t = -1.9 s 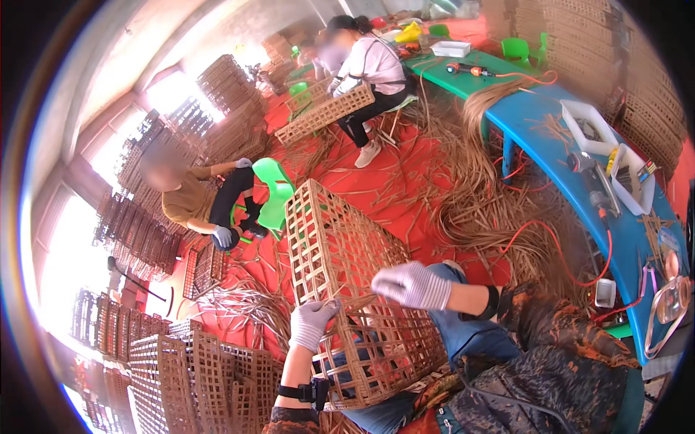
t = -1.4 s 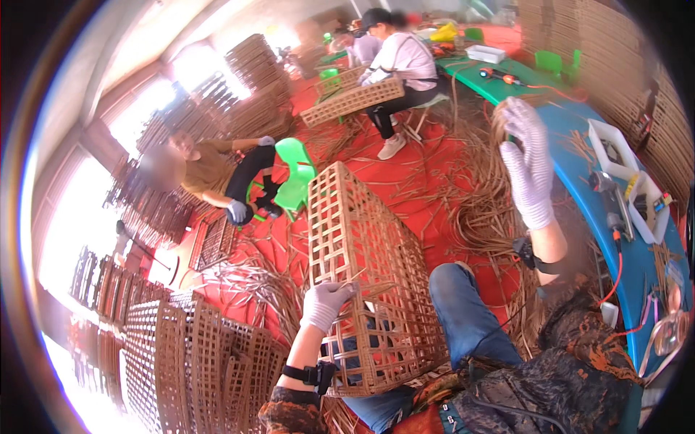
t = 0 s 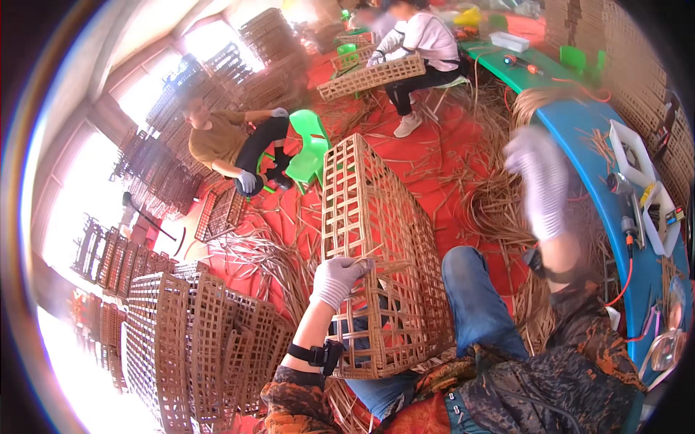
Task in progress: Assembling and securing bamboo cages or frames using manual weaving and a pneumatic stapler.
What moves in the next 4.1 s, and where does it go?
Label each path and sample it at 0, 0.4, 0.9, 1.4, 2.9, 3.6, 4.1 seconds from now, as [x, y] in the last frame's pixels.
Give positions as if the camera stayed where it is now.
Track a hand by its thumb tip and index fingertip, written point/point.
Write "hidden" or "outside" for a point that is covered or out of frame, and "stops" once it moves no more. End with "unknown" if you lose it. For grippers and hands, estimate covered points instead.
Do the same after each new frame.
woven bamboo lattice basket: [382, 260] [389, 256] [385, 260] [388, 258] [391, 263] [387, 246] [385, 246]
left hand: [372, 259]/[361, 266] [368, 261]/[357, 270] [361, 262]/[357, 263] [357, 264]/[353, 266] [358, 263]/[355, 269] [367, 266]/[360, 274] [365, 268]/[361, 275]
right hand: [528, 154]/[525, 139] [429, 268]/[431, 265] [428, 251]/[424, 239] [464, 163]/[449, 168] [378, 264]/[377, 268] [385, 272]/[377, 261] [380, 269]/[371, 260]

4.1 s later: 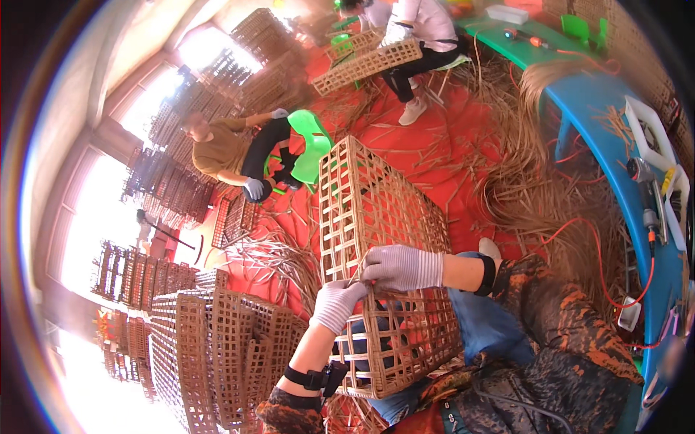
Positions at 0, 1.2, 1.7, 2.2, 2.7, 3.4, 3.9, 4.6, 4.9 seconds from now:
woven bamboo lattice basket: [382, 260] [377, 265] [393, 271] [390, 274] [388, 264] [386, 260] [385, 257] [384, 268] [386, 274]
left hand: [364, 286]/[361, 291] [354, 287]/[356, 287] [348, 284]/[352, 290] [349, 284]/[352, 287] [350, 289]/[352, 291] [348, 292]/[353, 293] [350, 291]/[353, 294] [348, 286]/[352, 286] [344, 285]/[347, 288]
right hand: [378, 286]/[368, 278] [369, 290]/[359, 284] [369, 295]/[361, 283] [368, 292]/[372, 285] [372, 290]/[367, 280] [376, 302]/[359, 298] [376, 296]/[373, 287] [370, 288]/[370, 288] [369, 289]/[371, 289]

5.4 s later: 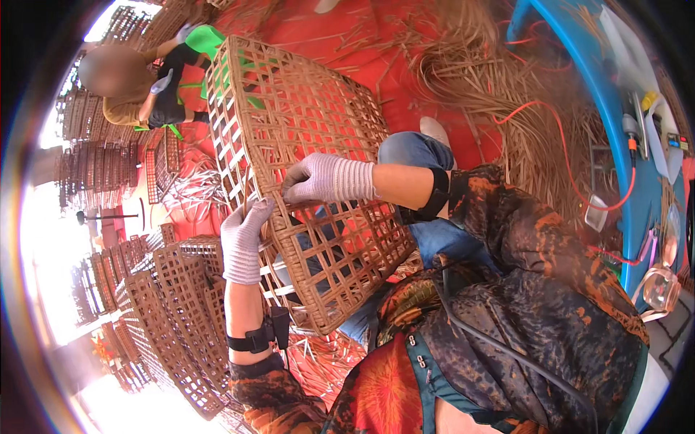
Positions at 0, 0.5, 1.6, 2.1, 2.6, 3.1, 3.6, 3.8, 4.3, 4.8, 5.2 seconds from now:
woven bamboo lattice basket: [306, 174] [323, 165] [313, 178] [313, 175] [303, 176] [303, 171] [303, 170] [310, 178] [313, 176] [314, 171] [310, 170]
grey pneumatic stapler: [627, 100] [627, 100] [628, 74] [434, 92] [347, 172] [337, 182] [331, 183] [340, 150] [614, 91] [637, 130] [639, 146]
left hand: [265, 203]/[269, 202] [266, 196]/[270, 210] [259, 192]/[265, 191] [268, 192]/[271, 194] [264, 199]/[266, 195] [263, 201]/[267, 199] [261, 198]/[270, 199] [259, 193]/[268, 190] [254, 194]/[259, 185] [272, 183]/[272, 183] [285, 185]/[276, 187]
right hand: [289, 200]/[290, 201] [302, 175]/[305, 164] [637, 89]/[636, 80] [448, 142]/[449, 110] [385, 200]/[360, 174] [370, 204]/[339, 177] [361, 198]/[336, 180] [377, 180]/[359, 156] [610, 117]/[625, 98] [629, 127]/[645, 121] [372, 263]/[373, 236]

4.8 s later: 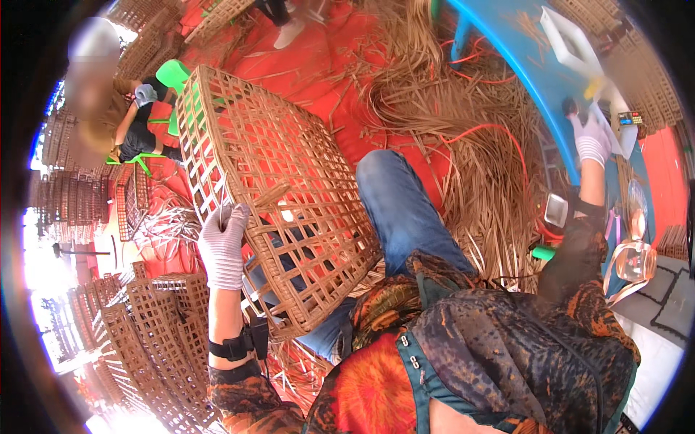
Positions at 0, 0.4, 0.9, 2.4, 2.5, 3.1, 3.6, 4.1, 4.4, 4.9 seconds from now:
woven bamboo lattice basket: [277, 195] [272, 194] [310, 158] [305, 159] [305, 157] [295, 155] [303, 153] [316, 130] [322, 127] [322, 130]
grey pneumatic stapler: [581, 117] [586, 132] stops
left hand: [239, 207]/[239, 208] [251, 208]/[243, 211] [269, 201]/[259, 192] [228, 162]/[241, 168] [228, 163]/[241, 168] [228, 148]/[239, 156] [234, 141]/[245, 148] [204, 81]/[207, 76] [284, 75]/[277, 64] [289, 79]/[284, 59]
right hand: [573, 117]/[589, 108] [334, 273]/[334, 250] [344, 292]/[332, 271] [357, 74]/[353, 81] [354, 72]/[350, 79] [328, 67]/[321, 69] [319, 81]/[311, 79] [307, 74]/[300, 81] [320, 72]/[313, 78] [304, 71]/[302, 79]

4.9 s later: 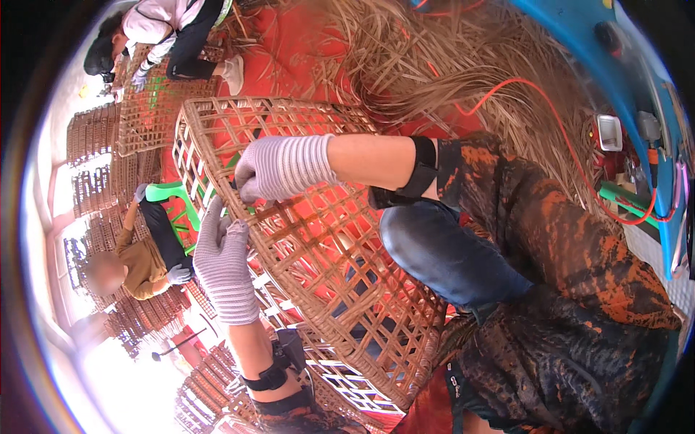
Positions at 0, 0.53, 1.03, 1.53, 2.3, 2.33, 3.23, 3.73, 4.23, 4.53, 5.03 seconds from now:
woven bamboo lattice basket: [309, 244] [309, 246] [312, 245] [314, 246] [312, 241] [311, 242] [311, 241] [310, 242] [312, 241] [311, 247] [347, 227]
left hand: [240, 226]/[220, 199] [228, 211]/[221, 196] [227, 209]/[225, 200] [228, 207]/[222, 199] [223, 208]/[221, 197] [223, 207]/[221, 197] [224, 207]/[220, 196] [227, 213]/[221, 200] [231, 208]/[221, 199] [231, 203]/[222, 195] [230, 183]/[228, 177]
right hand: [247, 199]/[254, 199] [247, 203]/[249, 194] [251, 203]/[232, 203] [259, 206]/[239, 206] [254, 210]/[229, 213] [253, 209]/[229, 212] [258, 203]/[257, 184] [256, 200]/[263, 199] [253, 202]/[261, 194] [258, 197]/[266, 189] [610, 111]/[624, 98]

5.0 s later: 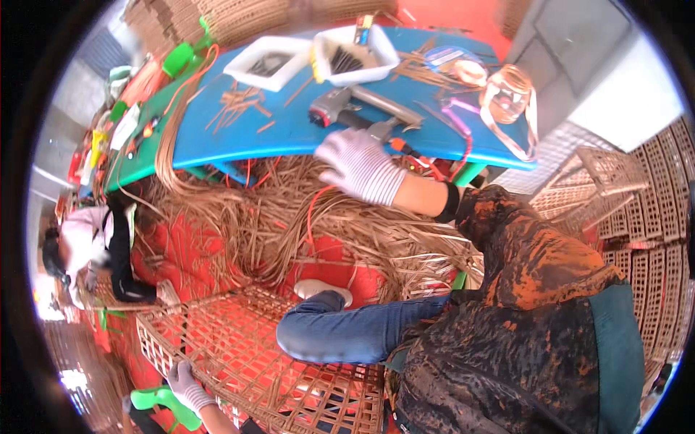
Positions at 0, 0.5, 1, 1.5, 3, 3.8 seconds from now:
woven bamboo lattice basket: [266, 363] [254, 369] [253, 374] [230, 370] stops
grey pneumatic stapler: [356, 111] [335, 103] [224, 256] [192, 322] [187, 328] [184, 327]
left hand: [179, 358]/[177, 356] [184, 355]/[180, 354] [183, 364]/[178, 363] [185, 375]/[180, 371] [181, 382]/[180, 372] [183, 384]/[181, 372]
right hand: [325, 175]/[327, 155] [353, 112]/[343, 85] [246, 265]/[226, 243] [213, 332]/[197, 323] [209, 337]/[189, 329] [206, 336]/[188, 331]

